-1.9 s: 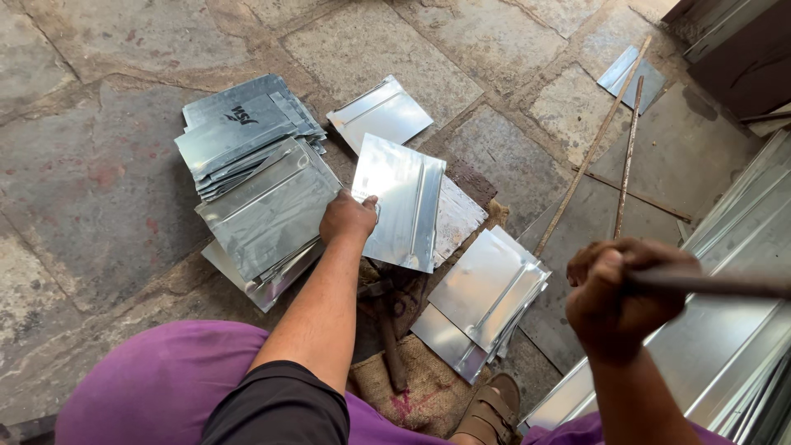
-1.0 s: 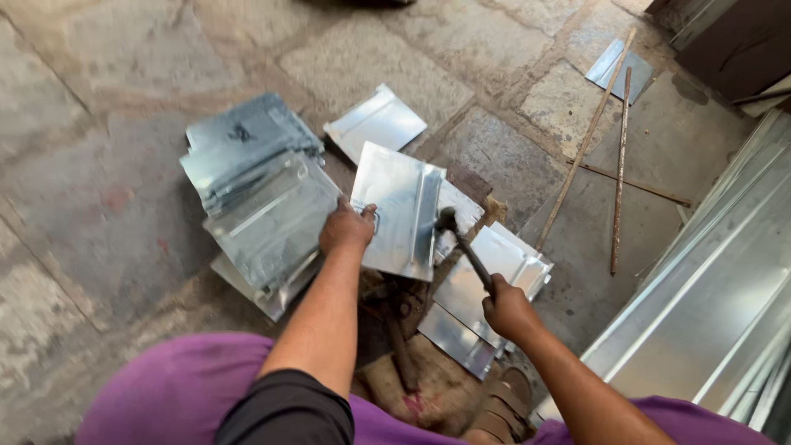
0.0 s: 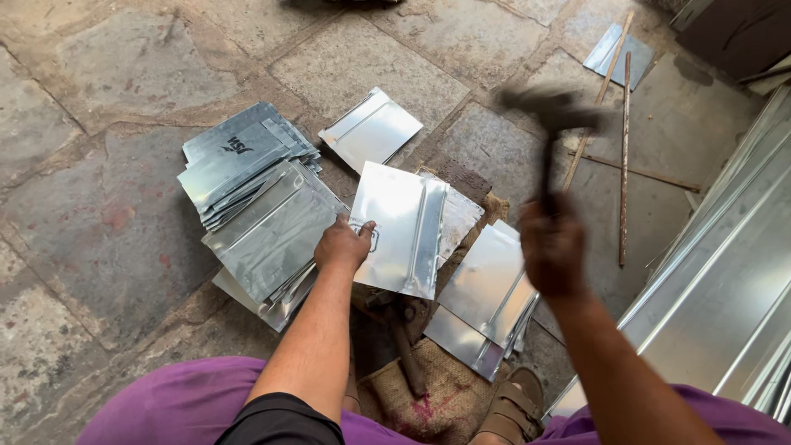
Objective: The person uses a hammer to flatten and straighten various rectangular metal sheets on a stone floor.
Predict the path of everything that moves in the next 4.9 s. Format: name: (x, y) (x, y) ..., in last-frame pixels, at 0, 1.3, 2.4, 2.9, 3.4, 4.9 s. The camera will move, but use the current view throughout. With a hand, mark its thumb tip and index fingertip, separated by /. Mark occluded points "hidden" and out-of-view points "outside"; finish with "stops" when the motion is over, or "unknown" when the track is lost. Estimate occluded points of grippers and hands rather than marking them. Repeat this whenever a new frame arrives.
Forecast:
ball-peen hammer: (549, 161) (571, 146) (484, 209) (496, 199) (547, 178) (475, 217)
ribbed shiny metal sheet with black stamp: (398, 229) (390, 242) (384, 249) stops
left hand: (373, 226)/(345, 223) (369, 233)/(338, 228) (366, 239)/(334, 238) (370, 242)/(337, 227) stops
right hand: (541, 216)/(531, 226) (543, 200)/(536, 207) (487, 225)/(485, 246) (493, 219)/(493, 222) (520, 206)/(515, 210) (481, 234)/(486, 250)

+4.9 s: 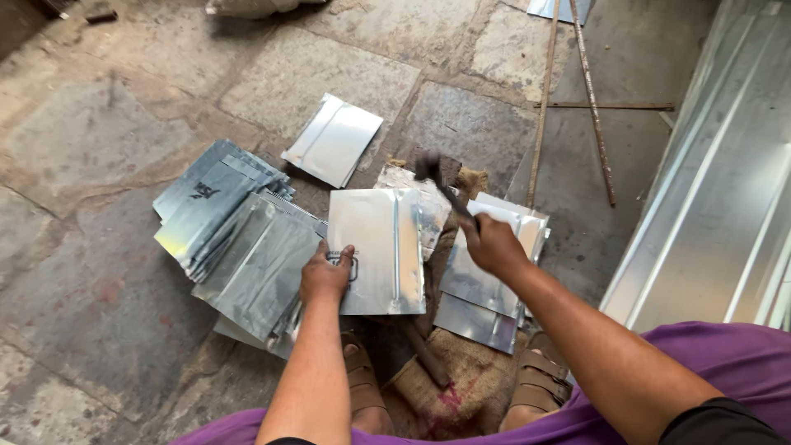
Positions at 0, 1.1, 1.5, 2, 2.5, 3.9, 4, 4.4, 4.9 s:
ball-peen hammer: (452, 200) (455, 208) (499, 117) (462, 156) (454, 199) (461, 151) (499, 122) (458, 208) (462, 228)
right hand: (462, 216)/(471, 230) (467, 233)/(473, 235) (492, 177)/(495, 184) (477, 194)/(481, 203) (465, 221)/(474, 232) (477, 191)/(481, 200) (498, 182)/(501, 185) (474, 233)/(482, 241) (481, 239)/(487, 240)

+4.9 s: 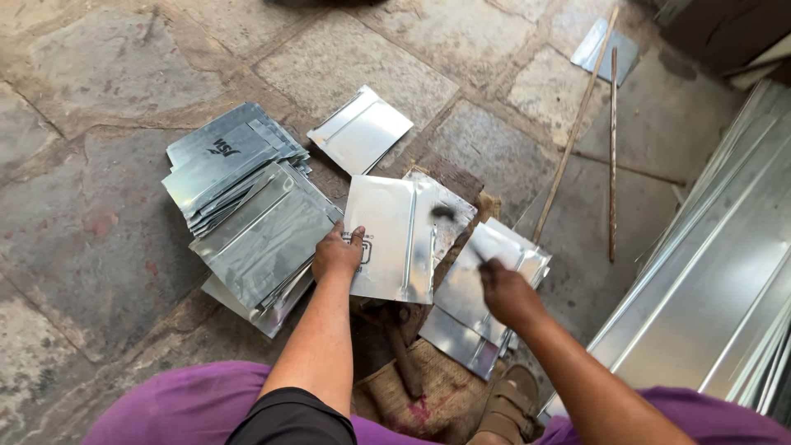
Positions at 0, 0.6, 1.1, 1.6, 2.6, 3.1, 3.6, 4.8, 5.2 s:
ball-peen hammer: (470, 245) (486, 228) (622, 199) (587, 154) (462, 241) (486, 234) (601, 204) (590, 184) (479, 222)
right hand: (486, 260)/(490, 261) (489, 260)/(492, 261) (545, 232)/(541, 236) (547, 216)/(547, 222) (474, 266)/(482, 269) (487, 255)/(491, 259) (527, 237)/(528, 244) (536, 230)/(535, 232) (490, 256)/(493, 260)

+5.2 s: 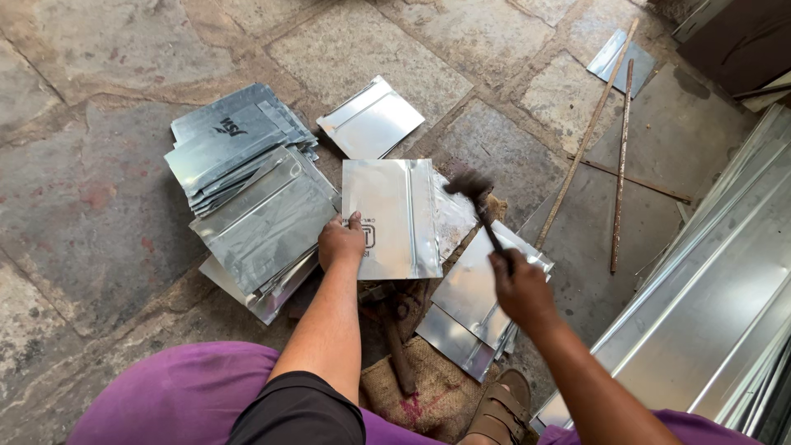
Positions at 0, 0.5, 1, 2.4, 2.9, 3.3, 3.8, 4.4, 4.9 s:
ball-peen hammer: (487, 222) (468, 252) (512, 235) (464, 252) (519, 243) (577, 166) (478, 222) (477, 228) (459, 262)
ribbed shiny metal sheet with black stamp: (391, 219) (386, 216) (386, 214) (380, 210) (382, 210) (377, 210) stops
right hand: (496, 257)/(498, 261) (480, 271)/(488, 274) (495, 258)/(500, 259) (477, 276)/(484, 277) (498, 263)/(501, 254) (546, 225)/(553, 216) (480, 248)/(486, 243) (477, 250)/(480, 260) (463, 274)/(466, 279)

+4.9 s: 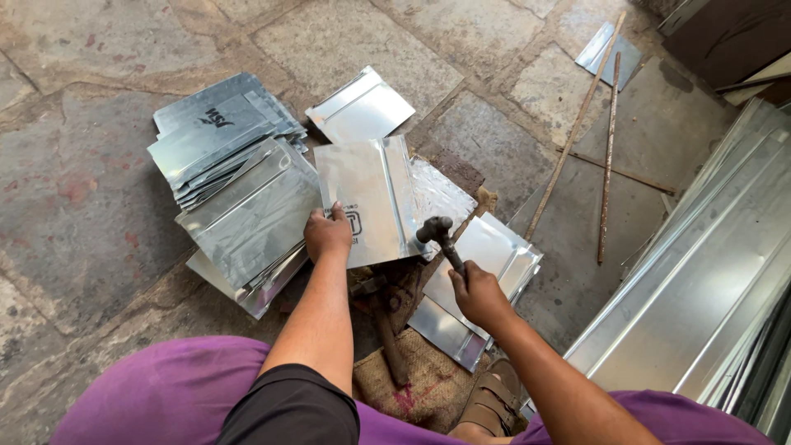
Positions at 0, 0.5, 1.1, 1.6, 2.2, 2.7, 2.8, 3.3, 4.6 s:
ball-peen hammer: (451, 256) (517, 234) (493, 240) (471, 262) (593, 209) (543, 203) (544, 191) (462, 243) (464, 225)
ribbed shiny metal sheet with black stamp: (367, 201) (370, 203) (368, 201) (372, 205) (416, 224) (393, 223) (389, 219) (376, 206) (391, 228)
left hand: (340, 203)/(330, 218) (341, 204)/(332, 219) (340, 203)/(332, 220) (348, 203)/(332, 215) (365, 209)/(371, 203) (364, 214)/(345, 226) (364, 210)/(335, 216) (355, 202)/(329, 211) (367, 218)/(339, 218)
right hand: (455, 267)/(457, 273) (490, 246)/(486, 244) (477, 252)/(475, 241) (468, 274)/(476, 287) (575, 211)/(569, 229) (534, 216)/(530, 234) (536, 212)/(533, 226) (465, 257)/(470, 265) (464, 239)/(471, 246)

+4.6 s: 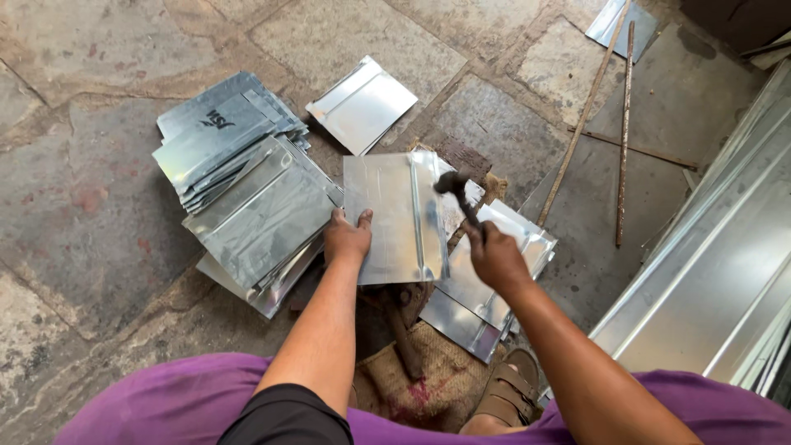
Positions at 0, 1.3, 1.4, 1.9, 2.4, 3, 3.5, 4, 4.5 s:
ball-peen hammer: (468, 211) (477, 171) (505, 133) (468, 200) (520, 189) (573, 178) (579, 131) (501, 159) (458, 211)
ribbed shiny metal sheet with black stamp: (395, 219) (402, 231) (405, 235) (407, 233) (406, 234) (410, 232) stops
right hand: (469, 226)/(477, 232) (476, 190)/(482, 198) (503, 166)/(505, 178) (470, 210)/(475, 216) (496, 200)/(496, 203) (522, 188)/(523, 195) (531, 180)/(532, 184) (501, 193)/(503, 191) (466, 230)/(467, 231)

